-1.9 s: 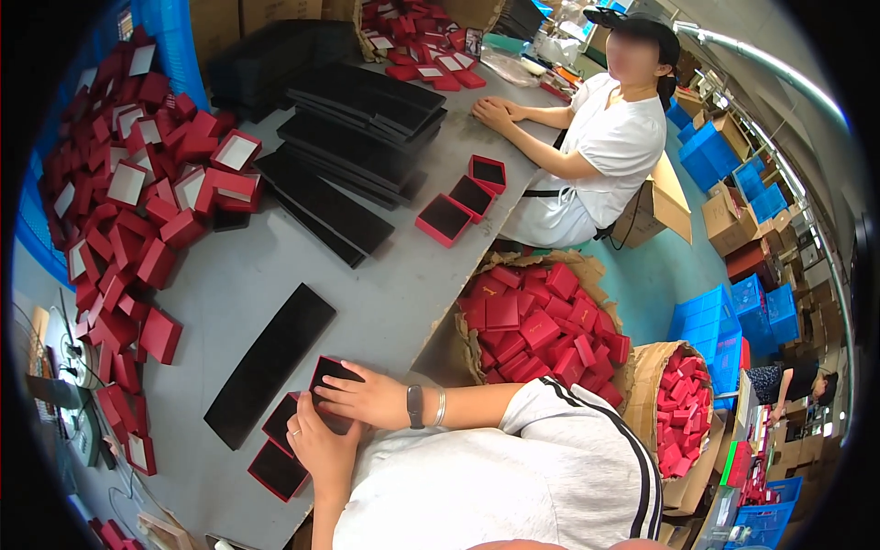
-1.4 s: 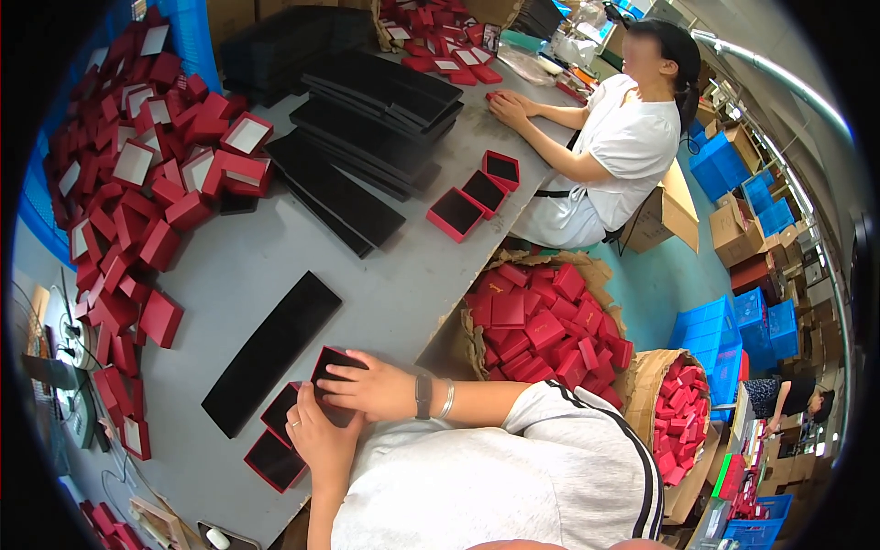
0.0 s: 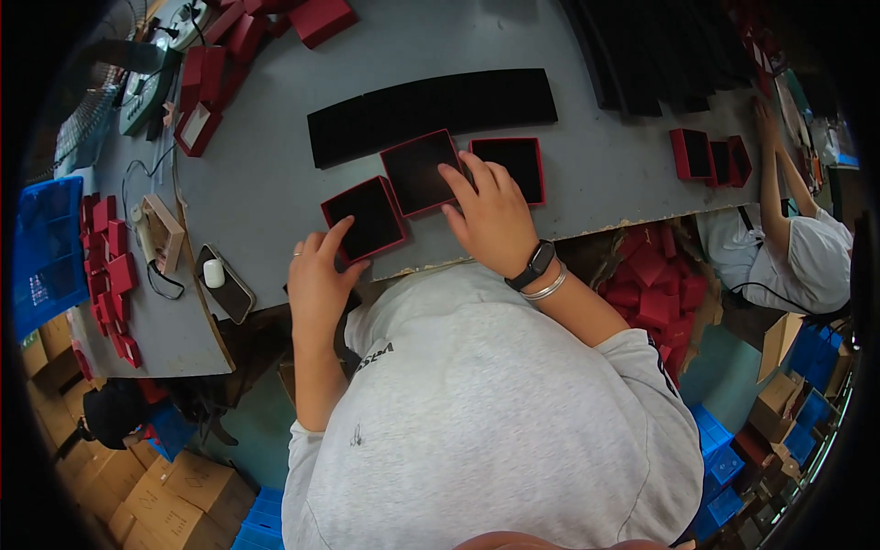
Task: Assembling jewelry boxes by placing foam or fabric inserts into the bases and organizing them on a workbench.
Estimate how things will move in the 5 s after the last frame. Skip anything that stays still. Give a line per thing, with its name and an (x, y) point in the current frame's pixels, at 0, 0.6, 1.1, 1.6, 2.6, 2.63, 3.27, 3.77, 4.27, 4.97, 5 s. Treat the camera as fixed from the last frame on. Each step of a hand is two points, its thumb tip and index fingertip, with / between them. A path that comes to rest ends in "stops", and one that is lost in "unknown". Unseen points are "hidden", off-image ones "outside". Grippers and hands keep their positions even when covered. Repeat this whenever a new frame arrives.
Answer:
red box with black insert: (364, 220) (471, 182) (610, 168) (678, 139) (688, 146) stops
red box with black insert: (424, 172) (542, 164) (657, 157) (710, 143) stops
red box with black insert: (507, 170) (606, 169) (693, 161) (735, 155) stops
black foam square: hidden (418, 229) (418, 229) (409, 240) (380, 217) (380, 214) (378, 216) (336, 206) (315, 204) stops
red box with white interior: hidden hidden hidden hidden hidden hidden outside (401, 252) (420, 238) (418, 230) (418, 230)
red box with white interior: hidden hidden hidden hidden outside outside (541, 15) (447, 160) (450, 161) (462, 195) (462, 196)
red box with white interior: hidden hidden hidden hidden hidden hidden outside (459, 220) (532, 164) (534, 179) (534, 179)
red box with white interior: hidden hidden hidden hidden hidden hidden outside (369, 237) stops
left hand: (359, 264)/(347, 217) (462, 250)/(466, 192) (474, 235)/(478, 191) (397, 279)/(380, 217) (399, 253)/(359, 209) (399, 251)/(359, 209) (399, 248)/(358, 206) (356, 248)/(335, 214) (418, 220)/(417, 170) (411, 200)/(417, 181) (411, 200)/(416, 181)
right hand: (452, 208)/(442, 172) (509, 203)/(532, 179) (636, 171)/(651, 163) (663, 136)/(672, 126) outside outside outside (477, 206)/(436, 186) (546, 134)/(556, 108) (497, 233)/(488, 204) (504, 210)/(494, 181)

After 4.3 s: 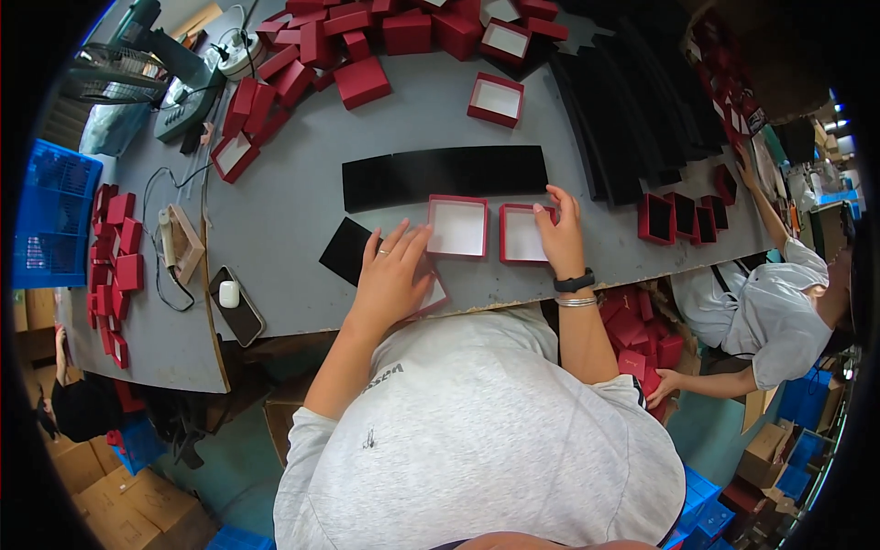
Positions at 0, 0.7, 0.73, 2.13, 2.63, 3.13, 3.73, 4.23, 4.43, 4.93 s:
red box with white interior: (426, 291) (425, 283) (426, 283) (436, 266) (435, 264) (433, 266) (433, 266) (435, 264) (435, 263) (436, 256)
red box with white interior: (458, 227) (465, 257) (465, 257) (500, 264) (505, 274) (507, 274) (507, 272) (508, 272) (506, 272) (500, 260)
red box with white interior: (525, 234) (527, 246) (527, 246) (548, 247) stops
red box with white interior: hidden hidden hidden hidden hidden hidden hidden hidden (587, 30) (598, 254)
red box with white interior: (506, 43) (506, 43) (506, 43) (506, 43) (506, 43) (515, 45) (507, 35) (526, 30) (603, 69) (627, 294)
red box with white interior: hidden hidden hidden hidden hidden hidden (446, 28) (423, 58) (456, 129) (456, 129)
left hand: (425, 276)/(430, 232) (421, 257)/(428, 242) (421, 257)/(428, 242) (490, 302)/(492, 250) (482, 293)/(492, 257) (478, 292)/(490, 265) (479, 299)/(491, 267) (477, 293)/(489, 263) (480, 290)/(491, 259) (486, 297)/(493, 244)
right hand: (538, 209)/(548, 187) (493, 290)/(487, 266) (501, 271)/(494, 246) (541, 284)/(541, 268) (515, 29)/(511, 16) (510, 30)/(505, 21) (490, 14)/outside (516, 9)/outside (611, 44)/(601, 30) (620, 265)/(610, 263)

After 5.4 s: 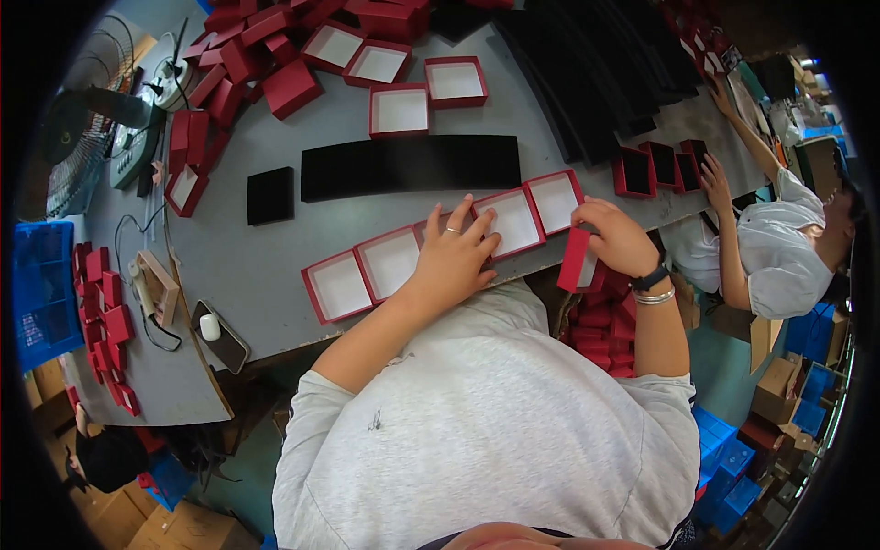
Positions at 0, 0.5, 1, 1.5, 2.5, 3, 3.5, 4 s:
long black foam strip: (410, 164) (410, 164) (410, 164) (379, 169) (521, 222) (516, 212) (514, 240) (507, 243)
red box with white interior: (445, 241) (401, 267) stops
red box with white interior: (509, 223) (492, 218) (458, 243) (462, 244) (467, 263) (467, 263) hidden hidden
red box with white interior: (554, 202) (553, 205) (518, 235) (522, 253) (522, 253) (522, 253) hidden hidden
red box with white interior: (580, 258) (616, 214) (569, 218) hidden hidden hidden hidden hidden
black foam square: hidden hidden hidden hidden (470, 255) (423, 225) (408, 282) (407, 284)
left hand: (488, 275)/(494, 241) (538, 259)/(545, 228) (503, 275)/(501, 260) (504, 284)/(509, 261) (460, 304)/(427, 191) (442, 241)/(417, 183) (405, 309)/(419, 277) (432, 317)/(415, 259)
right hand: (594, 230)/(581, 219) (625, 195)/(629, 194) (576, 202)/(584, 190) (477, 196)/(483, 139) (581, 252)/(556, 206) (576, 247)/(552, 203) (574, 255)/(546, 227) (570, 250)/(535, 232)

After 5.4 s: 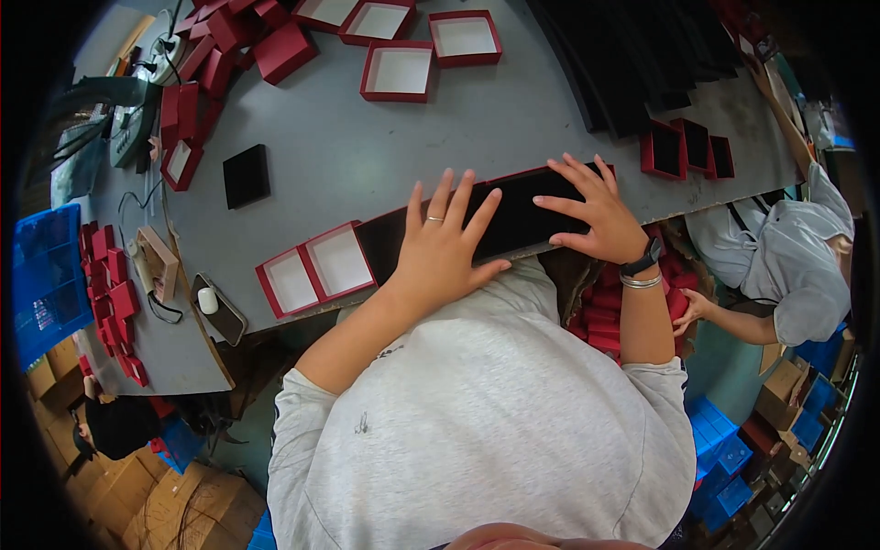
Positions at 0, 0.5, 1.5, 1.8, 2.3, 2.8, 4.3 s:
long black foam strip: (529, 209) (525, 208) (515, 209) (514, 207) (502, 210) (499, 211) (487, 204)
left hand: (500, 265)/(491, 193) (502, 254)/(498, 192) (527, 245)/(529, 189) unknown
right hand: (553, 242)/(536, 200) (573, 235)/(554, 184) (562, 213)/(568, 159) (567, 205)/(569, 156) (525, 229)/(515, 189) (526, 228)/(514, 190) (495, 264)/(497, 220)

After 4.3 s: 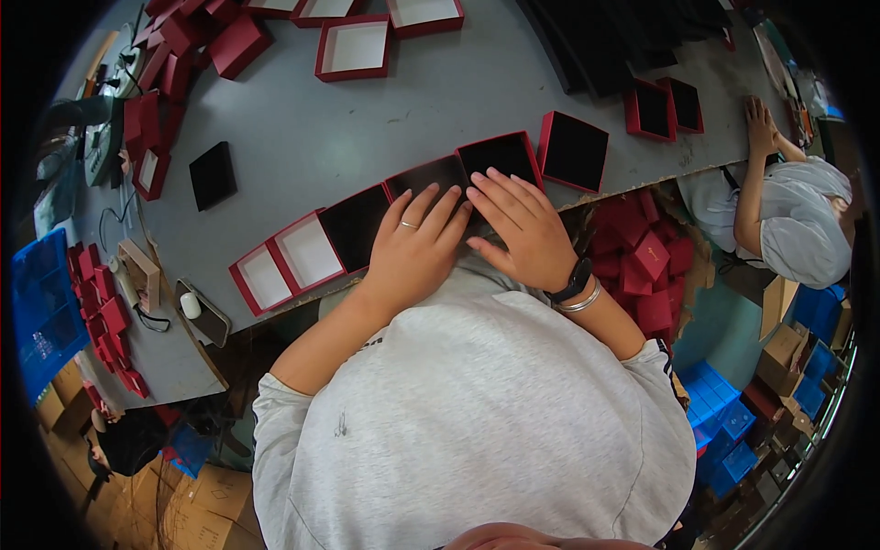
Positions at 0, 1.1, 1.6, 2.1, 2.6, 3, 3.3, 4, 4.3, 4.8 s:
black foam square: (356, 228) (340, 228) (338, 228) (370, 226) (368, 226) (367, 225) (367, 223) (363, 218) stops
left hand: (452, 236)/(464, 207) (442, 231)/(397, 160) (439, 228)/(392, 158) (390, 270)/(369, 215) unknown
right hand: (472, 238)/(470, 191) (451, 242)/(442, 180) (471, 230)/(461, 214) (565, 171)/(573, 133) (551, 180)/(556, 140) (574, 194)/(578, 174) (575, 193)/(577, 175) (562, 196)/(561, 159) (527, 189)/(527, 161) (477, 217)/(480, 180)

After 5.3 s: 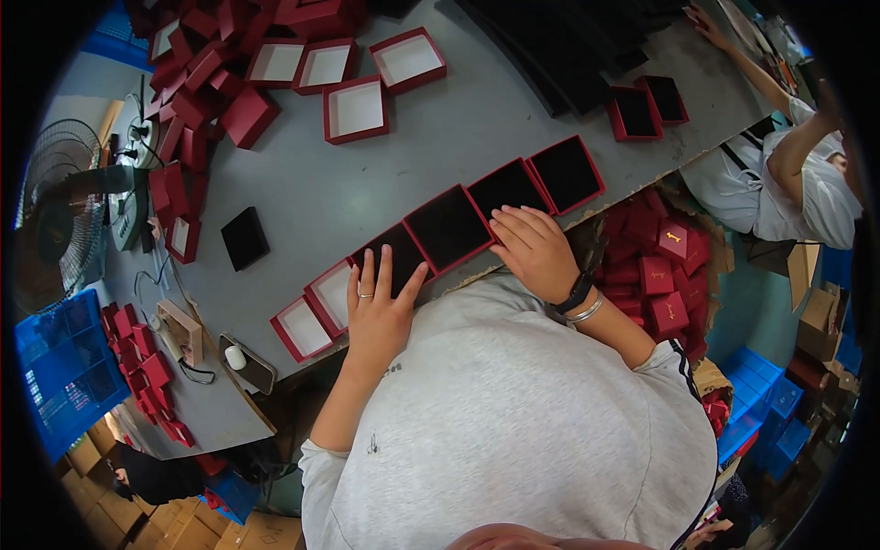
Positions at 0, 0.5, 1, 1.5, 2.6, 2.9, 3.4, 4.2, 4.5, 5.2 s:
long black foam strip: (473, 213) (480, 211) (554, 182) (605, 144) hidden hidden hidden hidden hidden hidden
black foam square: (245, 238) (245, 238) (245, 238) (245, 238) (245, 238) (245, 238) (245, 238) (245, 238) (245, 238) (295, 316)
red box with white interior: (333, 294) (333, 294) (333, 294) (333, 294) (326, 267) (344, 282) (354, 307) (345, 289) stops
red box with white interior: (389, 261) (397, 257) (471, 218) (539, 179) (530, 183) stops
red box with white interior: (448, 228) (455, 225) (529, 189) (587, 150) (587, 148) (587, 148) (587, 148) (587, 148) hidden hidden
red box with white interior: (301, 329) (301, 329) (301, 329) (301, 329) (287, 306) (296, 310) (307, 336) (300, 320) stops
red box with white interior: (509, 195) (515, 196) (583, 173) (631, 134) stops
red box with white interior: (565, 173) (572, 168) (629, 157) (671, 133) stops
red box with white interior: (355, 110) (355, 110) (355, 110) (355, 110) (407, 246) (402, 262) (411, 277) (396, 257) stops
red box with white interior: (407, 60) (407, 60) (407, 60) (407, 60) (459, 169) (457, 200) (462, 233) (450, 222) stops
black foam square: (389, 261) (397, 257) (471, 217) (541, 174) (535, 184) stops
short black foam strip: hidden hidden (397, 5) (397, 5) (397, 5) (397, 5) (397, 5) (396, 3) (395, 2) (412, 139)
left hand: (405, 296)/(424, 264) (411, 293)/(428, 263) (486, 259)/(503, 223) (550, 226)/(564, 185) (345, 298)/(333, 294) (353, 315)/(339, 308) (372, 338)/(357, 332) (338, 316)/(311, 303) (268, 252)/(228, 253) (322, 345)/(273, 299)
right hand: (494, 251)/(492, 224) (531, 215)/(542, 177) (575, 208)/(598, 178) (629, 157)/(639, 132) (430, 236)/(429, 219) (434, 279)/(411, 244) (472, 289)/(455, 280) (442, 178)/(442, 155) (395, 21)/outside (476, 142)/(441, 138)

